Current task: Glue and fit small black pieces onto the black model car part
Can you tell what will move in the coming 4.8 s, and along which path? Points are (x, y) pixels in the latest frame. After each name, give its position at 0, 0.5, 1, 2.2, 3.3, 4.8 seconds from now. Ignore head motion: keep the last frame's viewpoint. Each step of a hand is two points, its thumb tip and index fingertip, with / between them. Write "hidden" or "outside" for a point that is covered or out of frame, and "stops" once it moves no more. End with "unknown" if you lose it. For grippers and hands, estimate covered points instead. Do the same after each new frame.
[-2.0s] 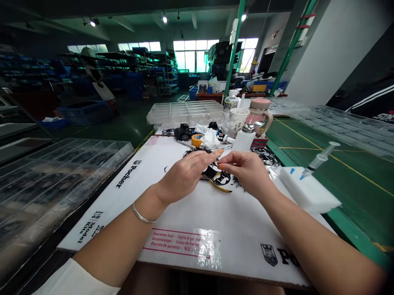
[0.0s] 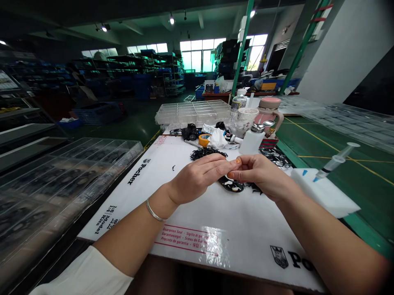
black model car part: (228, 181) (229, 180) (232, 183) (229, 177) (224, 171) (217, 160)
left hand: (221, 174)/(240, 166) (218, 171)/(239, 164) (221, 177)/(239, 170) (216, 170)/(237, 161) (217, 168)/(238, 160) (216, 174)/(211, 137)
right hand: (227, 174)/(231, 173) (229, 173)/(229, 173) (232, 178)/(229, 178) (233, 171)/(229, 171) (239, 165)/(237, 168) (241, 155)/(235, 157)

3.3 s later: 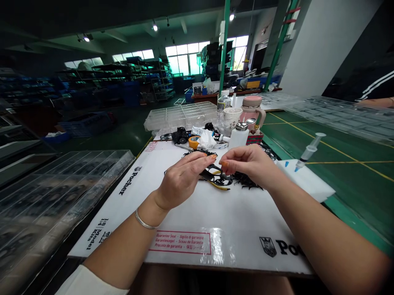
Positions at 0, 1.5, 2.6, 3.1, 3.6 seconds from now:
black model car part: (207, 171) (204, 162) (201, 164) (201, 166) (202, 167)
left hand: (201, 170)/(217, 160) (203, 174)/(196, 140) (207, 174)/(190, 136) (203, 164)/(185, 138) (202, 165)/(188, 139)
right hand: (221, 164)/(221, 167) (225, 154)/(221, 157) (215, 167)/(212, 153) (214, 165)/(213, 151) (211, 170)/(207, 169)

